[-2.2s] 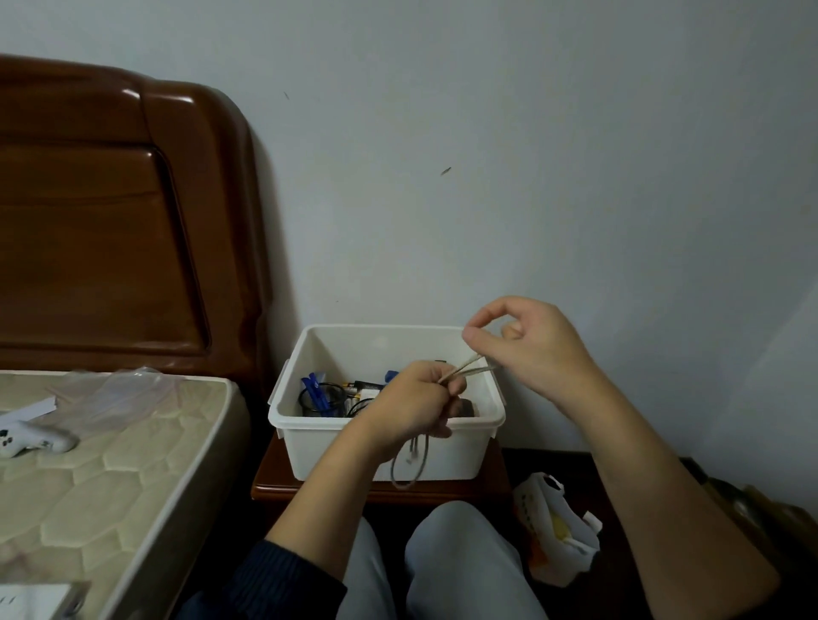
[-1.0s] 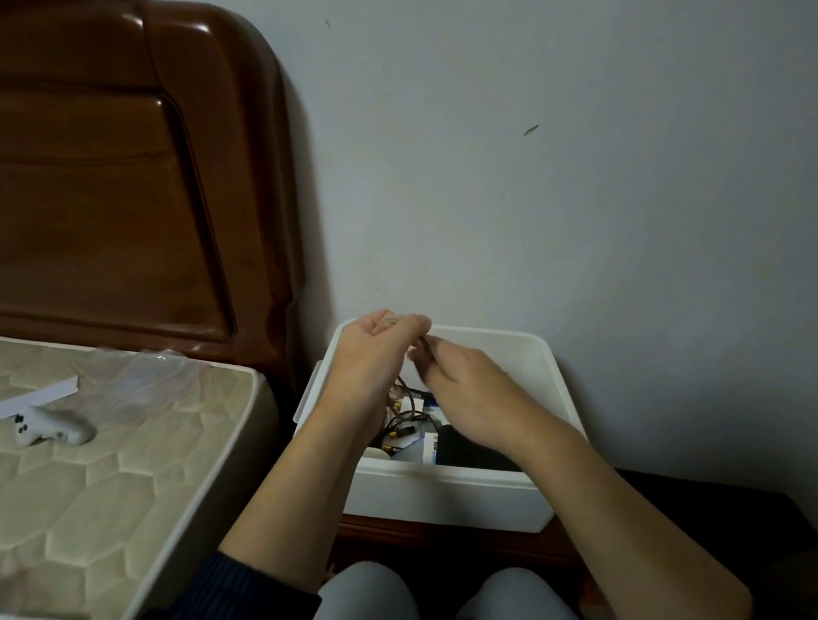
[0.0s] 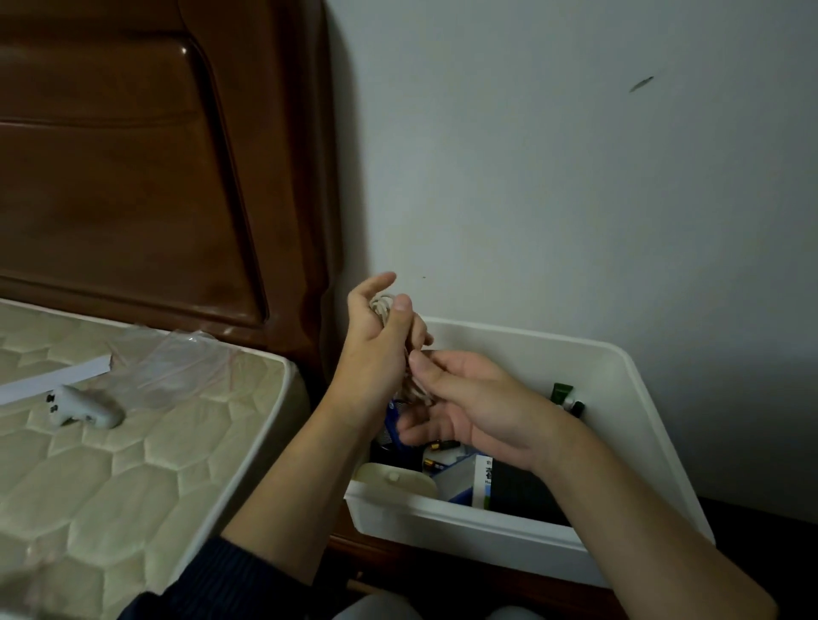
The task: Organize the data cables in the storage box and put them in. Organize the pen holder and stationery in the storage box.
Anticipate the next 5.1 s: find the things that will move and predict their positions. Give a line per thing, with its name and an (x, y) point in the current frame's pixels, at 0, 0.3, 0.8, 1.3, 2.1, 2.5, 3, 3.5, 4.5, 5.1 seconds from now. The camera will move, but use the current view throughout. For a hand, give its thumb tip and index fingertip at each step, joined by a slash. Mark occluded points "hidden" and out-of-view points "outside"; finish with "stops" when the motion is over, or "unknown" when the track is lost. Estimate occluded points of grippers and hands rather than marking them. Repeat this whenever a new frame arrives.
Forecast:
beige data cable: (394, 330) (391, 332) (394, 334) (412, 422) (388, 419) (431, 400) (483, 377) (504, 377) stops
black mesh pen holder with blue clip: (394, 444) (394, 444) (394, 444) (394, 444) (394, 444) (398, 431) (485, 383) (509, 386) stops
left hand: (402, 296)/(398, 280) (389, 296)/(389, 297) (421, 306)/(405, 309) (358, 391)/(344, 359) (359, 391)/(352, 369) (358, 391)/(352, 368) (376, 405)/(377, 365) (426, 405)/(418, 379) (444, 440)/(437, 404) (446, 435)/(432, 408)
right hand: (404, 360)/(381, 369) (410, 372)/(386, 368) (431, 374)/(418, 362) (432, 411)/(424, 402) (393, 414)/(387, 414) (417, 436)/(415, 429) (519, 385)/(510, 377) (532, 390)/(527, 380) (533, 391)/(526, 373) (534, 389)/(528, 368)

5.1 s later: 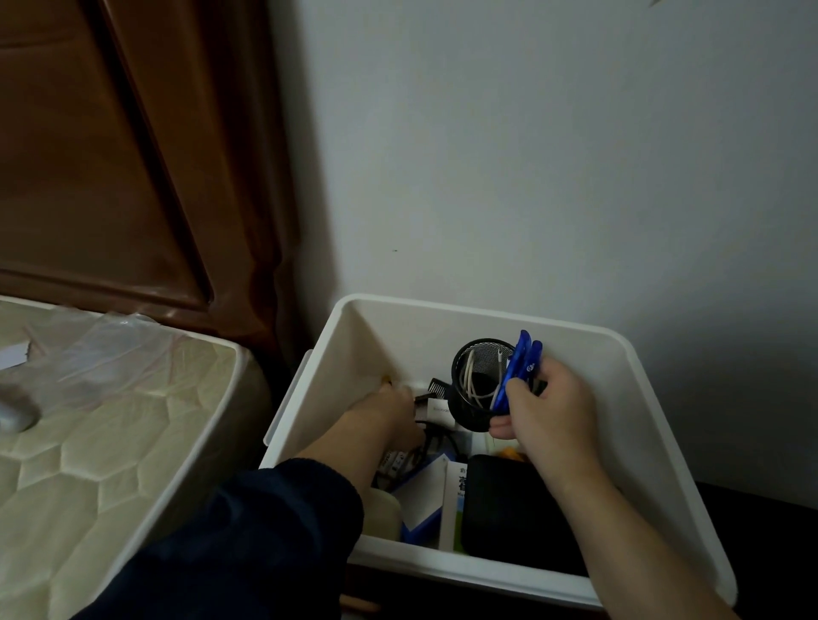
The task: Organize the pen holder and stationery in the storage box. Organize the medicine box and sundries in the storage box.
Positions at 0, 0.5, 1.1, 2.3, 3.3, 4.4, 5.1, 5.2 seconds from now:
beige data cable: (479, 376) (479, 376) (485, 369) (375, 367) (372, 373) stops
black mesh pen holder with blue clip: (483, 384) (482, 383) (487, 374) (374, 380) stops
cream rounded square case: (381, 515) (381, 515) (381, 515) (381, 515) (366, 492) (596, 450) (585, 489) (580, 493)
coiled black cable: (436, 442) (434, 443) (432, 443) (406, 456) stops
left hand: (418, 433)/(404, 401) (441, 444)/(437, 393) (414, 429)/(433, 420) (312, 358)/(318, 355) (309, 423)/(293, 380) (512, 479)/(463, 434) (495, 461)/(499, 450) (491, 456)/(498, 445)
right hand: (519, 384)/(512, 359) (518, 385)/(511, 360) (523, 382)/(519, 356) (390, 389)/(389, 364) (367, 512)/(360, 477) (636, 415)/(632, 388) (621, 415)/(593, 424) (604, 419)/(585, 428)

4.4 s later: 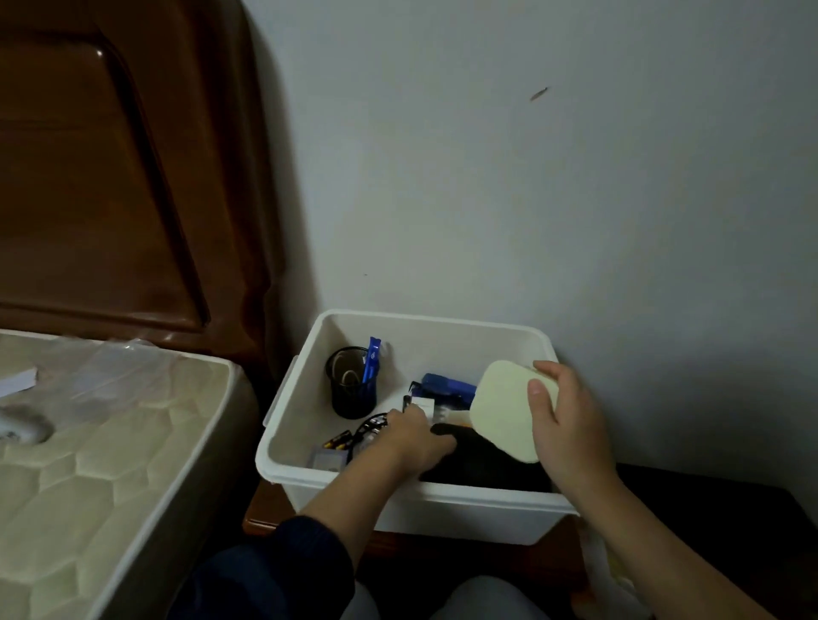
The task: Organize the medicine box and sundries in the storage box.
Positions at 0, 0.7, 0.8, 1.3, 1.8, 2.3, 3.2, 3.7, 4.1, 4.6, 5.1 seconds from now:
cream rounded square case: (514, 410) (505, 437) (501, 440) (492, 422) (494, 393) (558, 380) (551, 396) (483, 452) (470, 460) (485, 460) (489, 440)
black rectangular case: (486, 461) (452, 454) (448, 451) (448, 404) (473, 375) (547, 343) (542, 359) (501, 428) (444, 471) stops
white and green medicine box: hidden (419, 462) (416, 461) (425, 436) (418, 398) (473, 420) (415, 369) (360, 359) (361, 359) (358, 357) (307, 339)
orange medicine box: hidden hidden hidden (485, 470) (485, 470) (485, 470) (449, 413) (403, 384) (399, 386) (399, 384) (353, 355)
left hand: (456, 439)/(422, 414) (445, 430)/(449, 422) (442, 426)/(448, 418) (433, 391)/(437, 389) (440, 367)/(424, 371) (461, 387)/(440, 406) (417, 369)/(392, 357) (356, 365)/(318, 362) (359, 364)/(321, 363) (351, 359)/(314, 355) (295, 347)/(259, 345)
right hand: (537, 381)/(537, 363) (527, 381)/(510, 391) (514, 384)/(505, 395) (489, 374)/(507, 377) (490, 345)/(529, 354) (576, 341)/(573, 362) (555, 354)/(601, 332) (469, 410)/(501, 410) (497, 432)/(506, 415) (465, 482)/(463, 444) (324, 471)/(327, 442)

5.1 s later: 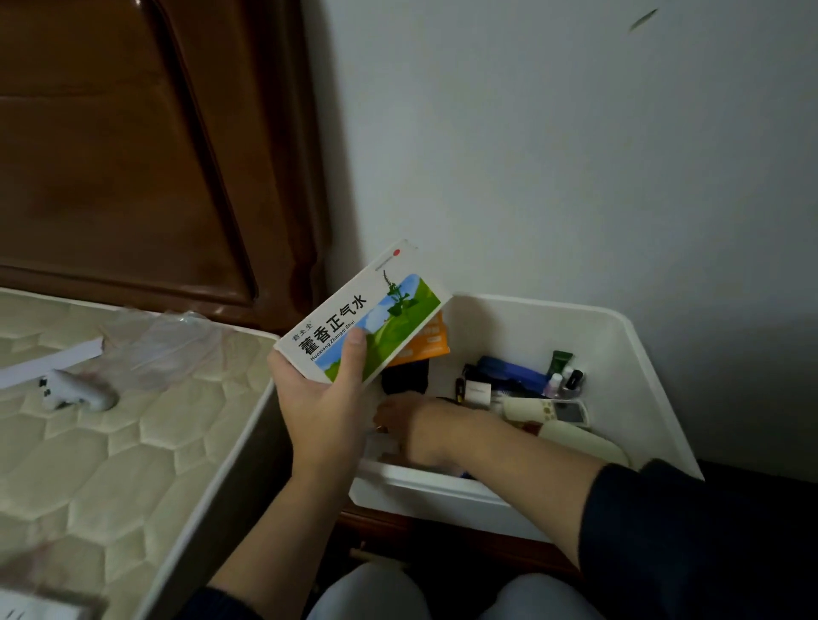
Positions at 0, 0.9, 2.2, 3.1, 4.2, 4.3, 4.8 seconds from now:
white and green medicine box: (364, 318) (378, 324) (378, 325) (446, 341) (423, 385) (412, 389) (371, 388)
orange medicine box: (424, 341) (423, 354) (424, 354) (426, 295) (280, 333) stops
coiled black cable: (434, 432) (423, 444) hidden (438, 445) stops
left hand: (354, 328)/(315, 325) (373, 331)/(332, 326) (374, 332)/(334, 327) (437, 368)/(390, 323) (323, 348)/(310, 360) (323, 352)/(306, 361) (330, 353)/(312, 356)
right hand: (379, 456)/(380, 425) (423, 473)/(412, 456) (427, 464)/(436, 466) (457, 346)/(447, 333) (420, 335)/(400, 365) (405, 343)/(392, 375) (355, 365)/(343, 393)

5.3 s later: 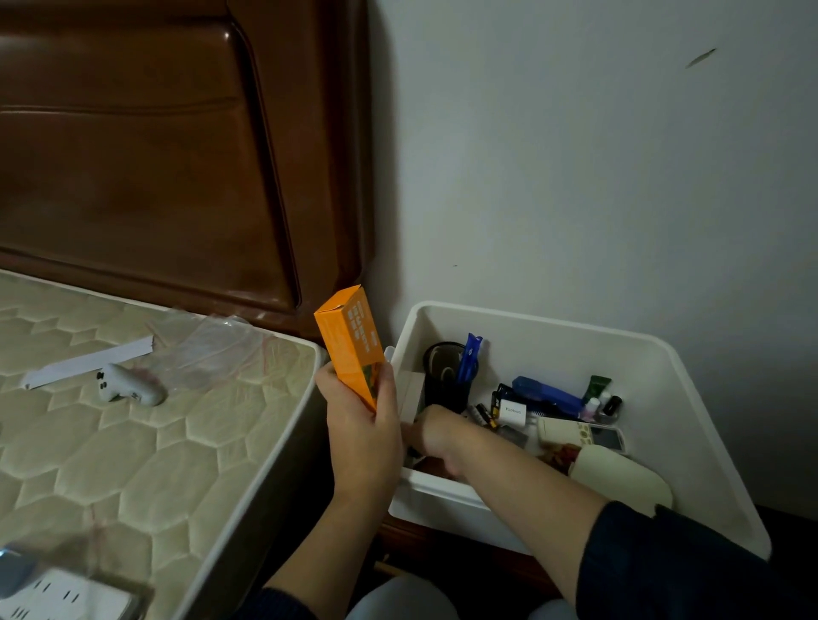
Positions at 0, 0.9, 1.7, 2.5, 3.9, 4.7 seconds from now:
orange medicine box: (351, 346) (478, 406) (424, 440) (446, 422) (436, 425) (436, 420)
small white carton: hidden hidden hidden (548, 437) (498, 414) (455, 438)
left hand: (385, 364)/(370, 366) (402, 376)/(386, 351) (387, 377)/(388, 388) (443, 416)/(458, 412) (436, 485)/(431, 469) (435, 457)/(426, 472)
right hand: (392, 433)/(394, 434) (454, 396)/(498, 344) (417, 456)/(426, 452) (559, 410)/(544, 404) (504, 410)/(503, 402) (444, 455)/(454, 437)

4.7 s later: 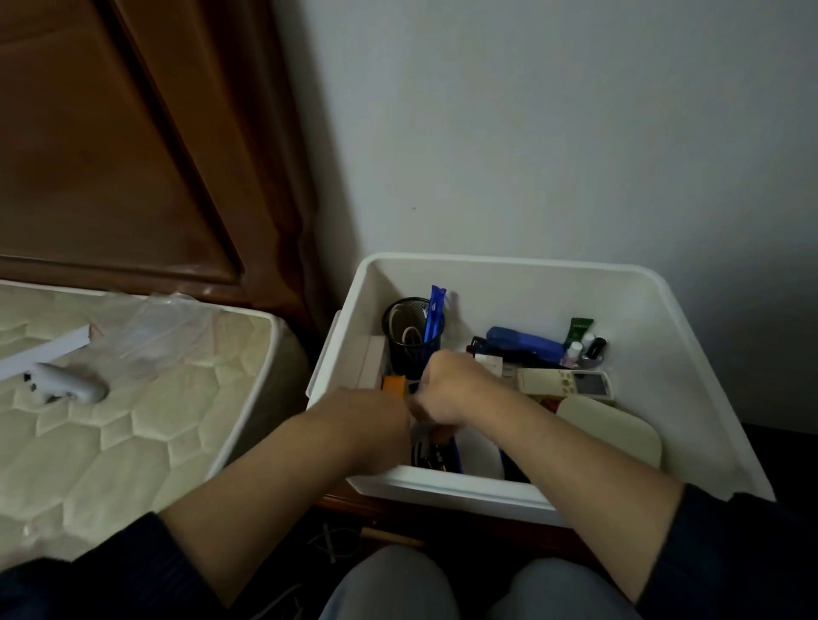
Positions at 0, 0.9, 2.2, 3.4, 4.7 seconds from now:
cream rounded square case: (612, 432) (612, 432) (478, 365) (416, 353) (332, 315)
black rectangular case: (516, 468) (516, 468) (516, 468) (572, 311) (394, 321)
orange medicine box: (395, 390) (392, 411) hidden hidden (389, 436)
small white carton: (419, 407) (403, 446) stops
left hand: (396, 432)/(387, 449) (379, 395)/(389, 398) (481, 365)/(470, 352) (413, 324)/(428, 316) (397, 336)/(382, 322)
right hand: (409, 426)/(421, 404) (501, 394)/(488, 363) (442, 435)/(489, 285) (582, 290)/(562, 275) (476, 460)/(471, 406)

